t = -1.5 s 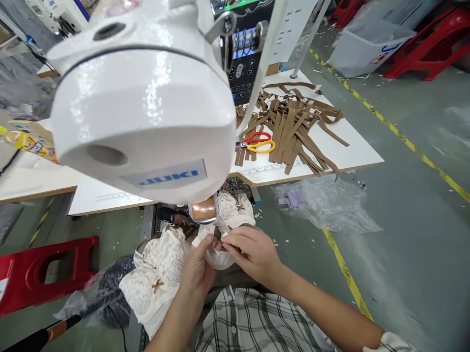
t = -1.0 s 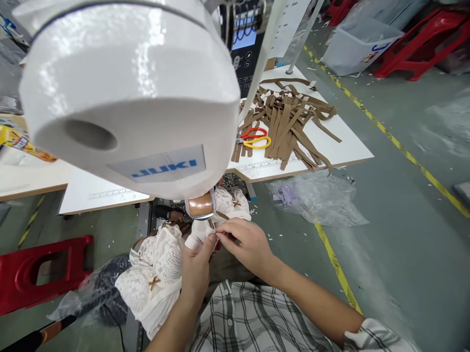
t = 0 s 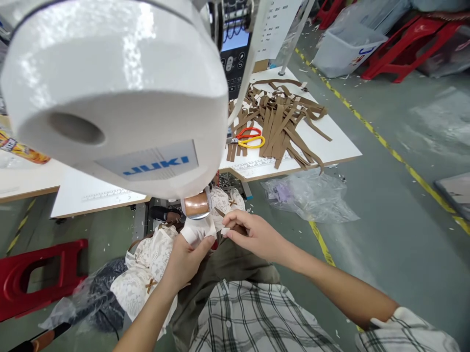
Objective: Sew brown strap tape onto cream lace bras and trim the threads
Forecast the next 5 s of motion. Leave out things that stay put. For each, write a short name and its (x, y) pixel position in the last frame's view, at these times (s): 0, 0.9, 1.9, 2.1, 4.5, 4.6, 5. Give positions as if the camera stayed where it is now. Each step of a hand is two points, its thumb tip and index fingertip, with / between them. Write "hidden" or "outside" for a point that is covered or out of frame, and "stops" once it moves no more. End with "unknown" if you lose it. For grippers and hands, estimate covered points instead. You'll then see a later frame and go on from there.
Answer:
cream lace bra with brown straps: (211, 221) (216, 218) (189, 244) (176, 225) hidden hidden (208, 212)
left hand: (213, 234)/(215, 236) (224, 234)/(224, 235) (126, 279)/(153, 221) (203, 261)/(196, 223) (203, 224)/(193, 201) (202, 224)/(197, 201) (205, 224)/(193, 198)
right hand: (229, 232)/(225, 229) (226, 235)/(226, 236) (210, 231)/(210, 233) (204, 205)/(210, 207) unknown

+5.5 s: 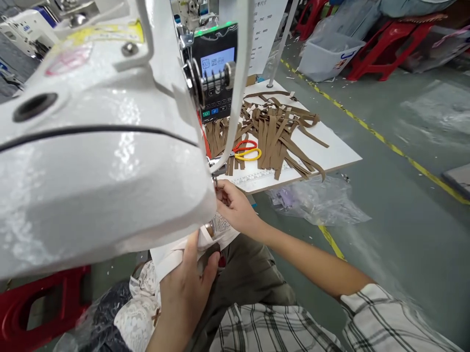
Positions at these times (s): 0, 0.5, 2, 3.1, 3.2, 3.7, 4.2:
cream lace bra with brown straps: (206, 240) (199, 244) (224, 236) (219, 243) stops
red and yellow handled scissors: (244, 152) (244, 152) (244, 152) (264, 233) (266, 241) (234, 284) (225, 287)
left hand: (209, 253)/(194, 226) (223, 262)/(191, 238) (210, 256)/(217, 271) (198, 254)/(207, 253) (198, 252)/(207, 254) (203, 261)/(207, 267) (201, 254)/(203, 269)
right hand: (209, 199)/(206, 190) (213, 232)/(217, 221) (217, 256)/(210, 249) unknown

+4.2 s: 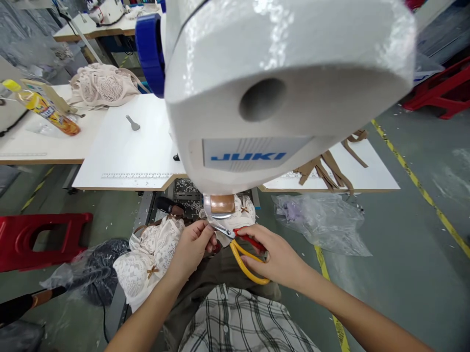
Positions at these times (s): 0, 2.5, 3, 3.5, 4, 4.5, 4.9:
cream lace bra with brown straps: (235, 219) (221, 215) (221, 215) (225, 213) (228, 210) stops
red and yellow handled scissors: (245, 250) hidden hidden hidden (283, 135) stops
left hand: (216, 223)/(214, 237) (224, 227)/(218, 199) (224, 227)/(219, 199) (225, 228)/(219, 200) (223, 227)/(217, 200) (223, 224)/(212, 199) (224, 222)/(205, 195)

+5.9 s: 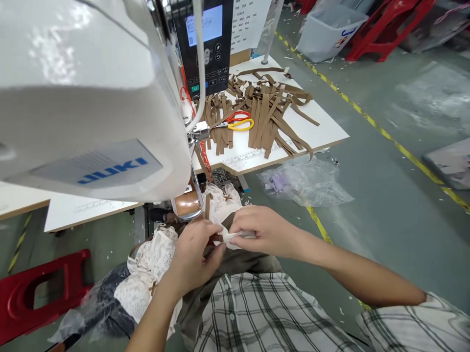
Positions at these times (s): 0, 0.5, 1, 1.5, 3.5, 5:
cream lace bra with brown straps: (224, 215) (221, 216) (222, 216) (250, 232) (279, 276) (225, 230)
left hand: (219, 244)/(224, 232) (214, 244)/(221, 253) (212, 246)/(219, 259) (212, 233)/(211, 219) (262, 257)/(261, 269) (213, 237)/(215, 242)

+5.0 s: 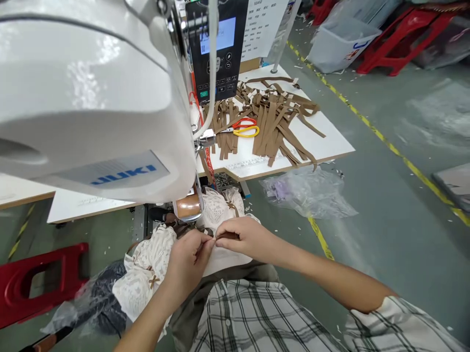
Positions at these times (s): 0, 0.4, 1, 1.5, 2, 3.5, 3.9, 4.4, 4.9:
cream lace bra with brown straps: (224, 235) (219, 240) (223, 225) (217, 226) (216, 234) (208, 232) (204, 232) (202, 231) (211, 221)
left hand: (211, 241)/(213, 246) (200, 244)/(206, 244) (198, 247)/(199, 251) (199, 242)/(202, 245) (198, 242)/(203, 239) (173, 228)/(185, 214) (175, 228)/(186, 211) (170, 225)/(185, 212) (182, 220)/(187, 205)
right hand: (217, 243)/(218, 246) (216, 246)/(216, 247) (208, 256)/(209, 262) (205, 250)/(200, 254) (209, 227)/(209, 235) (193, 208)/(206, 208) (191, 208)/(196, 212) (200, 214)/(196, 196) (197, 195)/(186, 188)

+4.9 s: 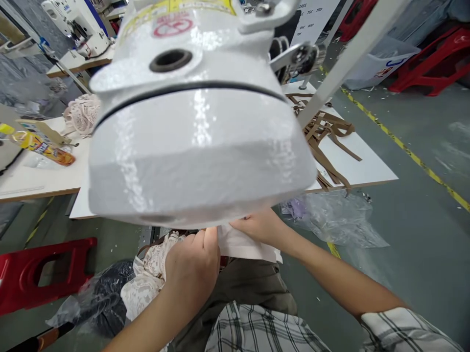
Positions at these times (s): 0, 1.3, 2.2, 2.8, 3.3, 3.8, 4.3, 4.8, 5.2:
cream lace bra with brown straps: (241, 244) (236, 240) (210, 285) (232, 266) (241, 258) (245, 257) (232, 259) stops
red and yellow handled scissors: (277, 149) (277, 149) (277, 149) (277, 149) (277, 149) (273, 155) (239, 284) (241, 288) (230, 282)
left hand: (208, 238)/(214, 222) (203, 238)/(202, 223) (175, 265)/(172, 279) (196, 250)/(203, 257) (210, 244)/(209, 257) (213, 249)/(213, 257) (208, 251)/(212, 257) (206, 248)/(208, 259) (205, 247)/(209, 255)
right hand: (226, 213)/(214, 204) (228, 213)/(218, 196) (182, 252)/(178, 247) (207, 253)/(204, 245) (222, 237)/(217, 236) (275, 157)/(271, 149) (247, 277)/(241, 258) (252, 280)/(244, 261) (239, 274)/(230, 256)

